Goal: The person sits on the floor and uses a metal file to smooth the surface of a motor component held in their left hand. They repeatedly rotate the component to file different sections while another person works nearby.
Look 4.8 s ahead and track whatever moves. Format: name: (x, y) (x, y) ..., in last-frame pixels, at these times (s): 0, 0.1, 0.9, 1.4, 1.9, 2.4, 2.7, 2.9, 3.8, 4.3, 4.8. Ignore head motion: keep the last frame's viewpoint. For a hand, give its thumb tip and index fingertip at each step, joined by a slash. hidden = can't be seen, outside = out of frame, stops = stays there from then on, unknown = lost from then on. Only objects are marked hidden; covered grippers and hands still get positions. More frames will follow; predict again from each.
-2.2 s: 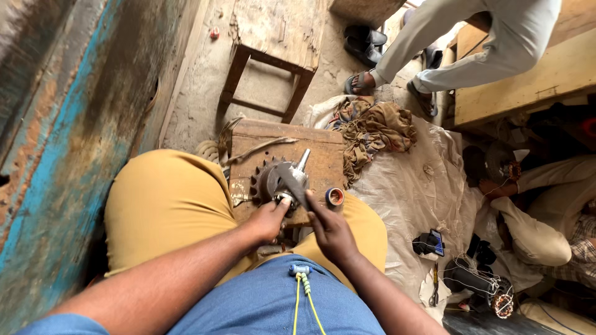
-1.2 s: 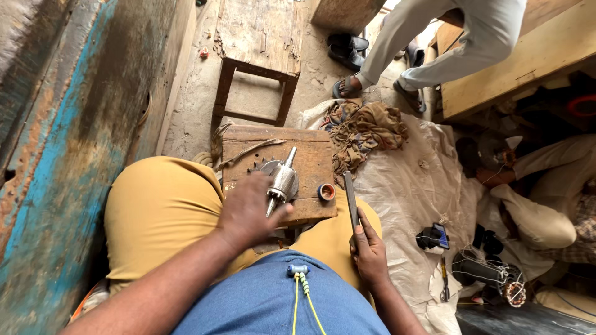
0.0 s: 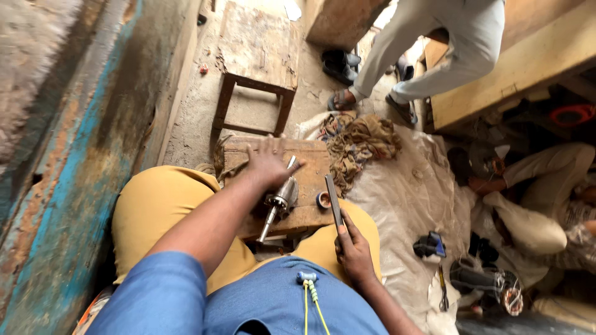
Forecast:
flat metal file: (335, 208) (337, 213) (290, 204) (294, 193) (294, 207) (291, 185) (281, 176) (281, 176) (288, 200) (286, 201) (287, 189)
left hand: (304, 161)/(280, 135) (289, 143)/(264, 120) (295, 169)/(271, 171) (284, 158)/(271, 168) (283, 167)/(264, 181) (281, 143)/(262, 160) (272, 141)/(255, 153) (270, 138)/(252, 153) (280, 164)/(261, 174) (277, 163)/(259, 175) (275, 156)/(253, 165)
right hand: (339, 231)/(341, 212) (340, 233)/(341, 213) (303, 226)/(299, 204) (306, 212)/(303, 193) (310, 234)/(306, 214) (307, 207)/(302, 191) (297, 200)/(293, 187) (298, 194)/(293, 181) (304, 219)/(298, 205) (305, 220)/(298, 207) (305, 213)/(301, 200)

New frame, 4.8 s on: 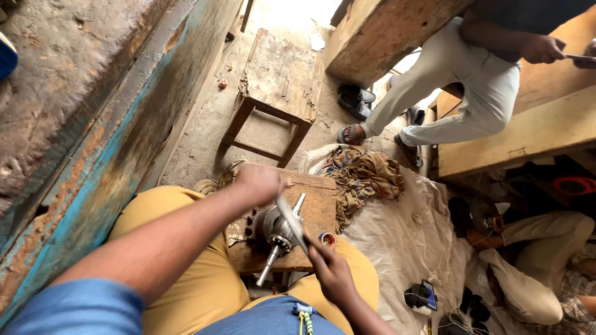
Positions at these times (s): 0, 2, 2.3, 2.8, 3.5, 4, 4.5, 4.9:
flat metal file: (294, 224) (320, 243) (322, 243) (299, 239) (282, 214) (276, 217) (280, 235) (276, 233)
left hand: (287, 188)/(263, 193) (279, 254)/(257, 260) (278, 246)/(256, 260) (279, 193)/(253, 200) (274, 177)/(262, 190) (268, 179)/(251, 199) (272, 193)/(251, 187) (270, 192)/(259, 197)
right hand: (311, 253)/(307, 237) (327, 283)/(328, 262) (329, 281)/(330, 260) (316, 274)/(312, 255) (297, 242)/(293, 226) (292, 243)/(287, 226) (297, 261)/(290, 242) (290, 254)/(285, 237)

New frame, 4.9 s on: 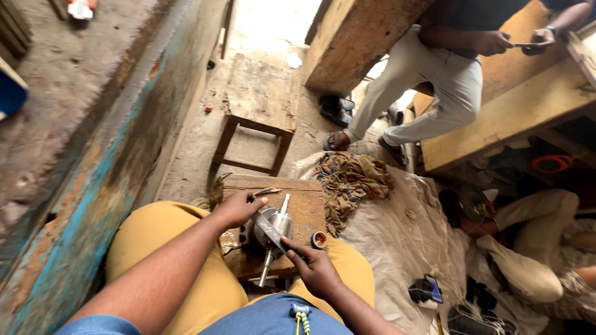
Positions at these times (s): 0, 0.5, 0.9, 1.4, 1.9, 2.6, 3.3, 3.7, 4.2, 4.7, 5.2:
flat metal file: (275, 237) (280, 232) (278, 235) (279, 231) (279, 233) (279, 234) (278, 219) (282, 220) (283, 213) (284, 225) (284, 225)
left hand: (265, 201)/(256, 208) (266, 205)/(256, 207) (264, 210)/(256, 208) (263, 206)/(253, 202) (264, 210)/(253, 209) (261, 210)/(256, 204) (263, 200)/(251, 187) (269, 202)/(258, 194) stops
right hand: (288, 254)/(282, 239) (300, 254)/(294, 240) (303, 256)/(294, 242) (300, 255)/(293, 240) (302, 254)/(296, 239) (299, 259)/(294, 241) (294, 241)/(289, 226) (296, 244)/(291, 227) (297, 237)/(294, 222) (297, 250)/(294, 232) (299, 250)/(296, 234)

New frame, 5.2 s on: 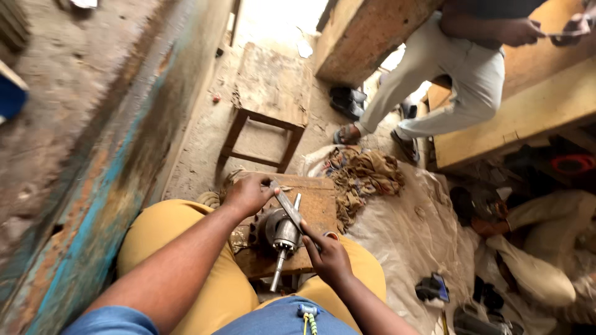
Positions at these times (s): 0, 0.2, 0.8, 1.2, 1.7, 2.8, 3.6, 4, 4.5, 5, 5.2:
flat metal file: (292, 213) (292, 219) (296, 228) (293, 224) (292, 228) (290, 209) (357, 218) (344, 215) (346, 211) stops
steel motor rotor with shaft: (287, 234) (287, 234) (287, 234) (287, 234) (287, 234) (287, 234) (285, 209) (287, 213) (288, 211) (287, 216) (289, 217)
left hand: (280, 191)/(270, 181) (280, 201)/(273, 195) (277, 201)/(276, 194) (275, 198)/(272, 190) (275, 198)/(271, 189) (276, 183)/(269, 175) (298, 214)/(270, 175) (301, 206)/(275, 170) (300, 188)/(274, 167) (316, 237)/(313, 195) (319, 224)/(307, 184)
right hand: (306, 240)/(304, 223) (313, 252)/(310, 236) (310, 257)/(307, 235) (307, 247)/(306, 233) (308, 251)/(305, 236) (302, 237)/(301, 219) (355, 253)/(362, 236) (345, 250)/(352, 231) (349, 246)/(354, 228) (357, 248)/(361, 231) (354, 247)/(359, 229)

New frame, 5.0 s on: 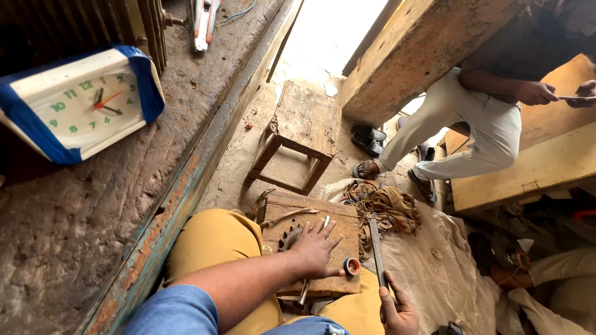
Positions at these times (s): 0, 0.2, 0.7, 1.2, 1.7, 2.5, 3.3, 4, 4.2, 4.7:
flat metal file: (377, 253) (374, 253) (374, 262) (369, 261) (368, 264) (351, 266) (330, 275) (327, 269) (324, 252) (325, 263)
left hand: (343, 276)/(339, 235) (347, 264)/(334, 224) (330, 261)/(318, 222) (314, 276)/(321, 232) (316, 276)/(321, 232) (310, 273)/(318, 227) (329, 248)/(302, 247) (319, 233)/(301, 243) (319, 219)/(302, 229) (321, 229)/(301, 240)
right hand: (381, 292)/(385, 275) (378, 290)/(382, 272) (378, 301)/(382, 283) (374, 300)/(377, 282) (371, 301)/(375, 283) (358, 302)/(360, 284) (349, 310)/(344, 292) (347, 302)/(342, 282) (342, 281)/(338, 262) (340, 288)/(336, 271)

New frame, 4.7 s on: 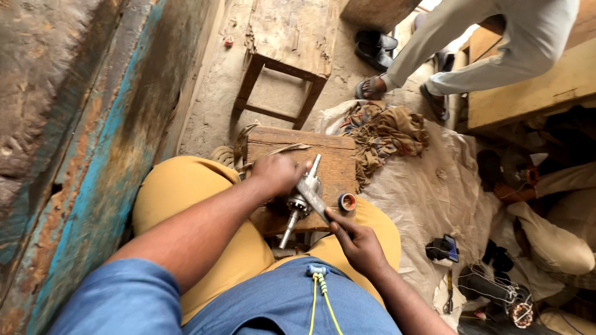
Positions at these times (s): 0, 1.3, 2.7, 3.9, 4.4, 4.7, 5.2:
flat metal file: (314, 200) (310, 190) (304, 177) (337, 201) (343, 203) (336, 200) (326, 207)
left hand: (309, 164)/(289, 176) (297, 150)/(283, 169) (292, 137)/(281, 147) (304, 228)/(269, 188) (299, 219)/(281, 211) (294, 215)/(282, 214) (303, 222)/(276, 211)
right hand: (329, 225)/(325, 208) (321, 215)/(325, 193) (318, 201)/(318, 184) (336, 238)/(345, 214) (342, 240)/(348, 216) (338, 237)/(342, 216) (341, 234)/(329, 233)

